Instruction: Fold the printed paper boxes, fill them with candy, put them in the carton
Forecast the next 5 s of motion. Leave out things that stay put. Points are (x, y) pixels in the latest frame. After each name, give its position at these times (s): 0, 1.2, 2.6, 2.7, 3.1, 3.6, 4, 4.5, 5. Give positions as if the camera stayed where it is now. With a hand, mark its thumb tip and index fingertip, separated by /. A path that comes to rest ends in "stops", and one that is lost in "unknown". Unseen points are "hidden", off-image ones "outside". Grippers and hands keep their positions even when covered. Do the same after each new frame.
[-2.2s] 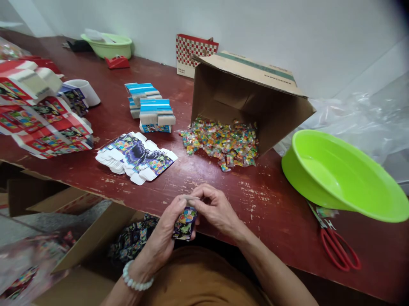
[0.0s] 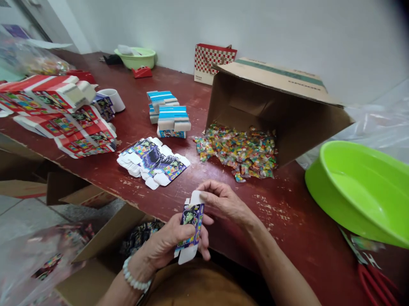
purple printed paper box: (190, 226) (189, 213) (186, 221) (186, 220) (187, 223) (195, 262) (166, 291) (179, 253) (186, 240)
small wrapped candy packet: (240, 178) (240, 178) (240, 178) (240, 178) (240, 178) (238, 179) (215, 208) (189, 237) hidden
left hand: (198, 229)/(211, 226) (190, 197)/(188, 194) (188, 200)/(194, 192) (189, 200)/(196, 192) (187, 199)/(197, 195) (197, 249)/(196, 236) (168, 301)/(174, 282) (185, 252)/(189, 239) (186, 212)/(198, 219)
right hand: (200, 196)/(198, 195) (193, 193)/(197, 187) (193, 203)/(196, 207) (193, 202)/(197, 207) (196, 213)/(189, 212) (234, 182)/(234, 173) (218, 208)/(211, 208) (193, 231)/(191, 232) (198, 213)/(192, 214)

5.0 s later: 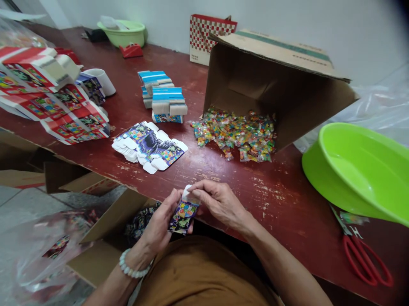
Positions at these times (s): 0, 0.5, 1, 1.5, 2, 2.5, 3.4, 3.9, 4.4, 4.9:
purple printed paper box: (183, 217) (187, 215) (186, 211) (175, 211) hidden hidden hidden hidden hidden hidden
purple printed paper box: hidden hidden (169, 153) (169, 153) (169, 153) (169, 157) (192, 184) (209, 213) (211, 202) (205, 207)
left hand: (183, 192)/(195, 199) (188, 186)/(200, 192) (187, 185)/(196, 191) (167, 184)/(180, 180) (161, 171)/(151, 155) (170, 168)/(159, 155) (186, 179)/(186, 180) (224, 225)/(219, 233) (214, 203)/(204, 183) (205, 191)/(205, 191)
right hand: (195, 193)/(189, 194) (194, 196)/(187, 199) (191, 192)/(188, 195) (173, 224)/(166, 189) (175, 153)/(184, 143) (181, 150)/(184, 151) (202, 165)/(201, 166) (217, 198)/(211, 189) (218, 191)/(221, 182) (212, 188)/(214, 187)

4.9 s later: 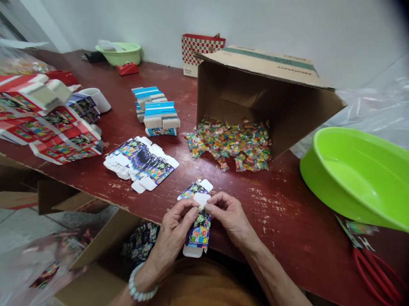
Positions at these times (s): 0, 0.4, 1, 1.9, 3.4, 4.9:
purple printed paper box: (199, 229) (195, 227) (192, 223) (185, 231) (189, 225) hidden
left hand: (199, 210)/(199, 209) (195, 205)/(199, 201) (185, 196)/(202, 192) (192, 214)/(193, 205) (194, 204)/(203, 208) unknown
right hand: (206, 206)/(209, 204) (201, 206)/(204, 209) (194, 202)/(198, 205) (222, 166)/(224, 164) (197, 206)/(194, 201) (200, 195)/(204, 183)

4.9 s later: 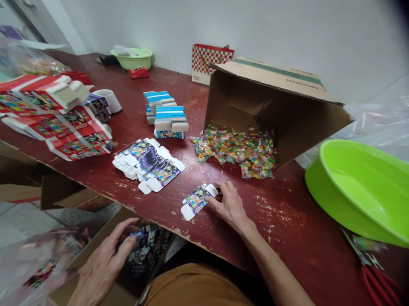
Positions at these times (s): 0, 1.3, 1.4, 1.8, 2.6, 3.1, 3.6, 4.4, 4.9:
purple printed paper box: (199, 200) (196, 224) (198, 225) (199, 229) (205, 216) (206, 226) (199, 228) (200, 224) (205, 221)
right hand: (205, 198)/(210, 186) (204, 213)/(209, 190) (206, 214)/(211, 194) (209, 226)/(210, 229) (215, 203)/(214, 211) (211, 204)/(211, 207) (210, 205)/(208, 208) (206, 207)/(210, 212) (234, 175)/(235, 170)

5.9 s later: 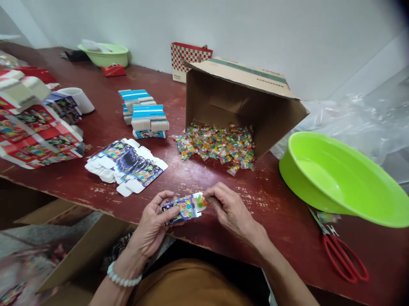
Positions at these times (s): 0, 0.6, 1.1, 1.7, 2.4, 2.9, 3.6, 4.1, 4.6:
purple printed paper box: (181, 209) (190, 226) (186, 226) (179, 225) hidden hidden hidden hidden hidden
purple printed paper box: hidden (147, 173) (147, 173) (147, 173) (147, 173) (151, 178) (168, 217) (180, 206) (178, 215)
left hand: (182, 208)/(172, 195) (196, 223)/(198, 208) (190, 205)/(194, 206) (178, 196)/(191, 198) (121, 225)/(117, 210) (134, 195)/(123, 181) (176, 217)/(179, 223) (183, 205)/(166, 185) (179, 200)/(180, 200)
right hand: (209, 199)/(204, 202) (191, 201)/(189, 202) (190, 208)/(189, 206) (186, 207)/(185, 211) (159, 172)/(164, 164) (167, 169)/(170, 172) (179, 195)/(176, 186) (186, 191)/(187, 187) (183, 195)/(188, 193)

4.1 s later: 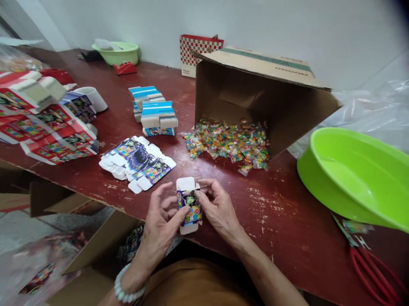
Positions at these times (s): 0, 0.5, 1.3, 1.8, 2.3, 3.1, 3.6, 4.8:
purple printed paper box: (189, 207) (187, 218) (187, 218) (195, 211) (181, 205) (199, 220) (191, 222) (149, 236)
small wrapped candy packet: (244, 170) (244, 170) (244, 170) (244, 170) (240, 175) (205, 200) hidden hidden
left hand: (192, 207)/(175, 184) (188, 202)/(189, 201) (183, 197)/(199, 205) (196, 196)/(198, 193) (189, 195)/(181, 183) (208, 217)/(206, 200) (194, 197)/(202, 201) (146, 220)/(155, 207)
right hand: (195, 192)/(196, 187) (193, 197)/(197, 193) (192, 197)/(191, 198) (211, 187)/(205, 182) (236, 171)/(240, 168) (208, 196)/(205, 197) (201, 199)/(199, 188) (186, 213)/(185, 200)

